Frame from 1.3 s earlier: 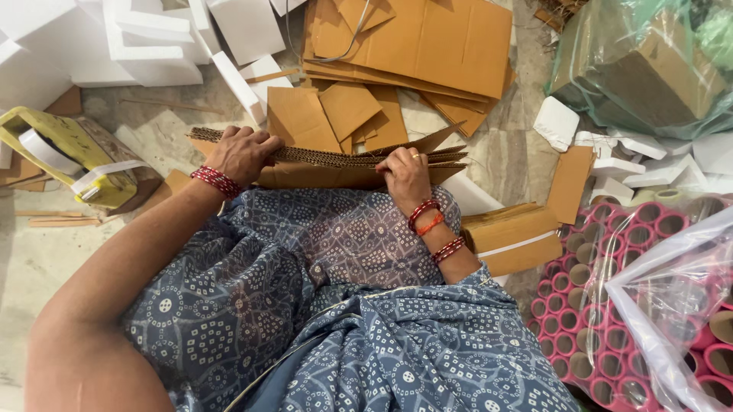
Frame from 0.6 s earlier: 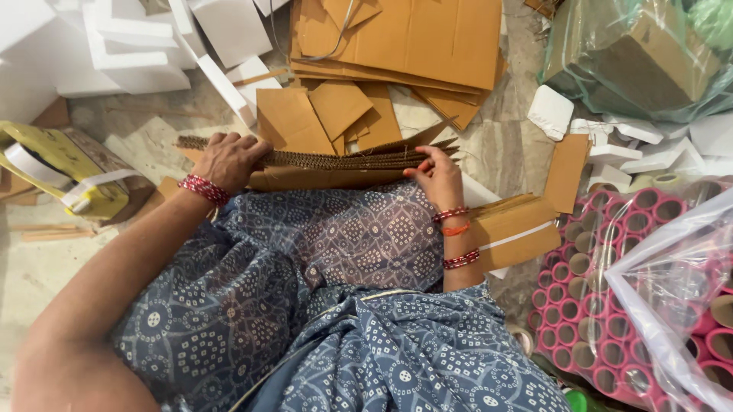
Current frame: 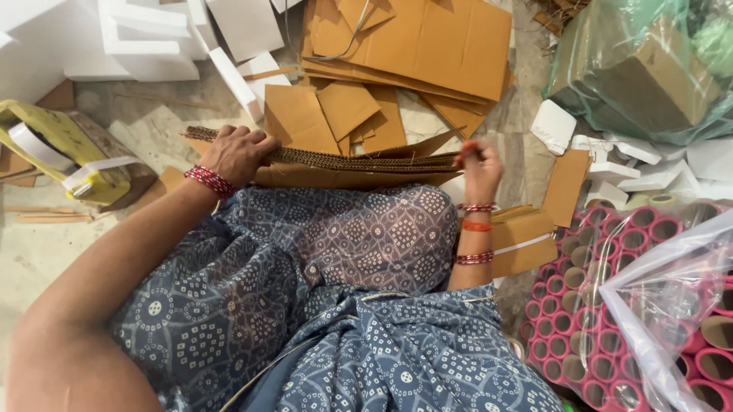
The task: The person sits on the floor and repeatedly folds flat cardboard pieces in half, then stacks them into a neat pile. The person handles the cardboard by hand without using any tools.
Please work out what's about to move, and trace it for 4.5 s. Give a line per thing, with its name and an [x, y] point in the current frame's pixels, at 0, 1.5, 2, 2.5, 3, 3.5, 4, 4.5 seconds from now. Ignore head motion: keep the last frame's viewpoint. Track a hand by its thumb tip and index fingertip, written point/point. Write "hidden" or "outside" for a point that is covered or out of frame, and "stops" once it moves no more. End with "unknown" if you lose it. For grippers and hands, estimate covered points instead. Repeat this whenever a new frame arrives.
stack of brown corrugated cardboard sheets: [326, 166] [306, 174] [300, 172] [308, 174] [306, 174] [306, 172] [304, 173] [315, 165]
left hand: [268, 156]/[275, 146] [226, 148]/[219, 144] [213, 172]/[207, 146] [221, 139]/[216, 144] [207, 133]/[189, 107] [159, 118]/[132, 90] [193, 130]/[184, 135] [227, 118]/[204, 71]
right hand: [465, 143]/[465, 141] [326, 175]/[319, 158] [328, 177]/[321, 157] [325, 177]/[319, 161] [324, 178]/[320, 162] [324, 177]/[322, 162] [324, 176]/[321, 160] [327, 172]/[320, 154]

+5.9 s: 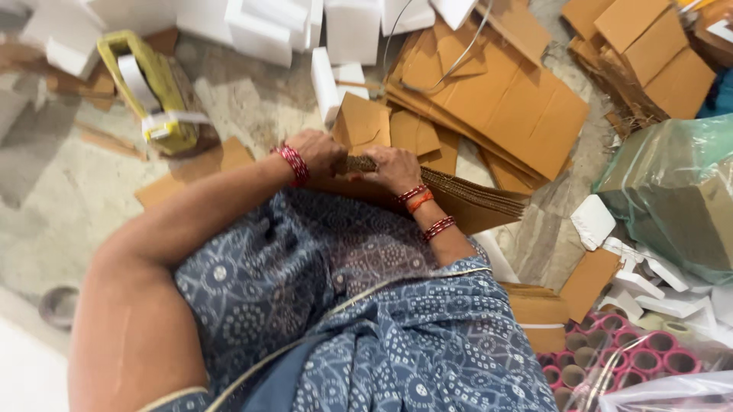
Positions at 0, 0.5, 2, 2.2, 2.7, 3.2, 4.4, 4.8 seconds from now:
stack of brown corrugated cardboard sheets: [401, 185] [390, 179] [400, 158] [407, 159] [440, 179] [468, 161] [407, 184] [363, 156]
small bundle of brown cardboard panels: hidden hidden hidden hidden [313, 152] [222, 170] [254, 158] [254, 158]
left hand: [334, 170]/[330, 169] [332, 168]/[322, 158] [348, 146]/[342, 137] [346, 150]/[339, 140] [301, 133]/[283, 110] [177, 161]/[163, 165] [390, 172]/[400, 144] [322, 137]/[330, 108]
right hand: [350, 179]/[365, 158] [337, 168]/[358, 152] [379, 102]/[377, 118] [374, 90]/[374, 109] [491, 88]/[481, 84] [566, 109]/[557, 107] [433, 132]/[432, 130] [406, 183]/[415, 155]

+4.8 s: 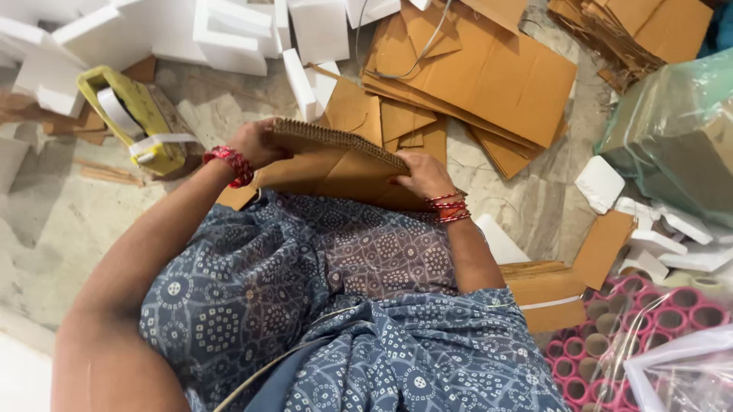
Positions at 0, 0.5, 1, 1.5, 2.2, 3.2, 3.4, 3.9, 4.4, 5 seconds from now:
stack of brown corrugated cardboard sheets: [341, 164] [359, 185] [352, 186] [370, 180] [433, 187] [419, 163] [382, 165] [362, 168] [362, 182] [354, 183]
small bundle of brown cardboard panels: hidden hidden hidden hidden [335, 234] [204, 193] [190, 185] stops
left hand: [296, 153]/[299, 123] [314, 172]/[312, 153] [320, 179]/[313, 162] [349, 181]/[345, 157] [372, 193]/[365, 192] [214, 191]/[192, 164] [344, 180]/[345, 117] [322, 164]/[314, 152] [332, 175]/[336, 156] [337, 186]/[337, 166]
right hand: [391, 182]/[395, 153] [394, 184]/[386, 164] [338, 188]/[350, 165] [370, 155]/[384, 145] [439, 108]/[438, 123] [462, 100]/[450, 112] [402, 119]/[403, 122] [395, 143]/[413, 126] [393, 177]/[397, 153] [361, 149]/[373, 154]

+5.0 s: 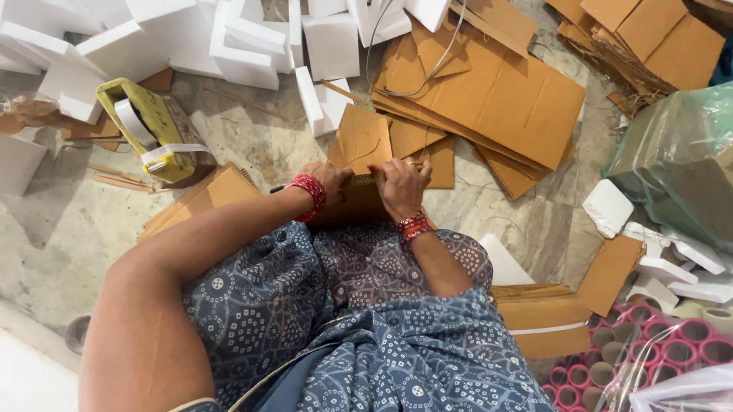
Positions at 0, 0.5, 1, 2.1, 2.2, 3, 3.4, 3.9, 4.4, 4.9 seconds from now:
stack of brown corrugated cardboard sheets: [361, 197] [384, 199] [386, 202] [440, 174] [432, 176] [358, 180] [338, 175] [256, 199] [245, 205] [249, 203]
small bundle of brown cardboard panels: hidden hidden hidden [320, 157] [332, 159] [323, 177] [283, 173] hidden hidden hidden
left hand: [344, 200]/[345, 181] [370, 192]/[367, 187] [374, 198]/[365, 180] [316, 138]/[296, 123] [320, 135]/[299, 125] [314, 149]/[307, 159] [274, 141]/[283, 149] [261, 183]/[244, 134] [236, 218]/[230, 173] [239, 210]/[230, 168]
right hand: [369, 164]/[381, 169] [402, 138]/[404, 155] [403, 142]/[406, 153] [540, 141]/[513, 133] [526, 141]/[508, 135] [415, 149]/[402, 169] [391, 164]/[384, 162] [281, 184]/[286, 169] [401, 135]/[401, 128] [519, 158]/[519, 164]

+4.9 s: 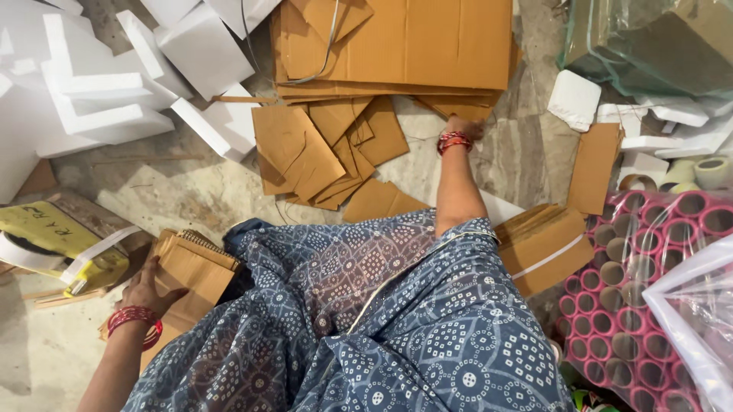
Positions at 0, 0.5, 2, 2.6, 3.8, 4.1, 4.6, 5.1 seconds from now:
stack of long creased cardboard sheets: [460, 105] [466, 108] [458, 102] [449, 80] [300, 135] [292, 149] [291, 153] [306, 135]
left hand: [186, 293]/[154, 255] [188, 286]/[157, 251] [187, 283]/[158, 248] [180, 288]/[151, 257] [189, 197]/[217, 190] [194, 208]/[195, 210] [212, 233]/[189, 191] [226, 237]/[223, 202]
right hand: [454, 103]/[457, 108] [485, 100]/[483, 108] [462, 101]/[471, 110] [489, 80]/[488, 91] [360, 218]/[332, 208] [325, 250]/[301, 242] [350, 169]/[377, 139] [369, 155]/[366, 149]

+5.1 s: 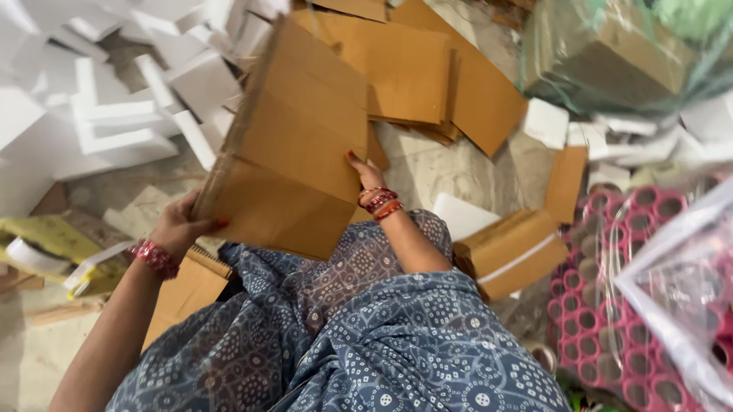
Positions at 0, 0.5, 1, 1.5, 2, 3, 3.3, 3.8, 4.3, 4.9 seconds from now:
stack of long creased cardboard sheets: [295, 143] [310, 132] [248, 91] [257, 192] [342, 214] [334, 218] [340, 215] [335, 217] [338, 218] [329, 216]
left hand: [223, 222]/[222, 193] [222, 222]/[220, 198] [198, 183]/[195, 150] [238, 202]/[244, 165] [257, 230]/[258, 226] [237, 232]/[227, 208] [245, 229]/[240, 211] [235, 232]/[237, 224] [253, 235]/[244, 233] [261, 237]/[253, 228]
right hand: [350, 153]/[348, 152] [339, 157]/[344, 146] [323, 180]/[328, 167] [351, 226]/[338, 213] [372, 209]/[348, 207] [321, 220]/[306, 208] [320, 223]/[308, 209] [315, 227]/[306, 212] [295, 230]/[294, 217] [284, 234]/[285, 212]

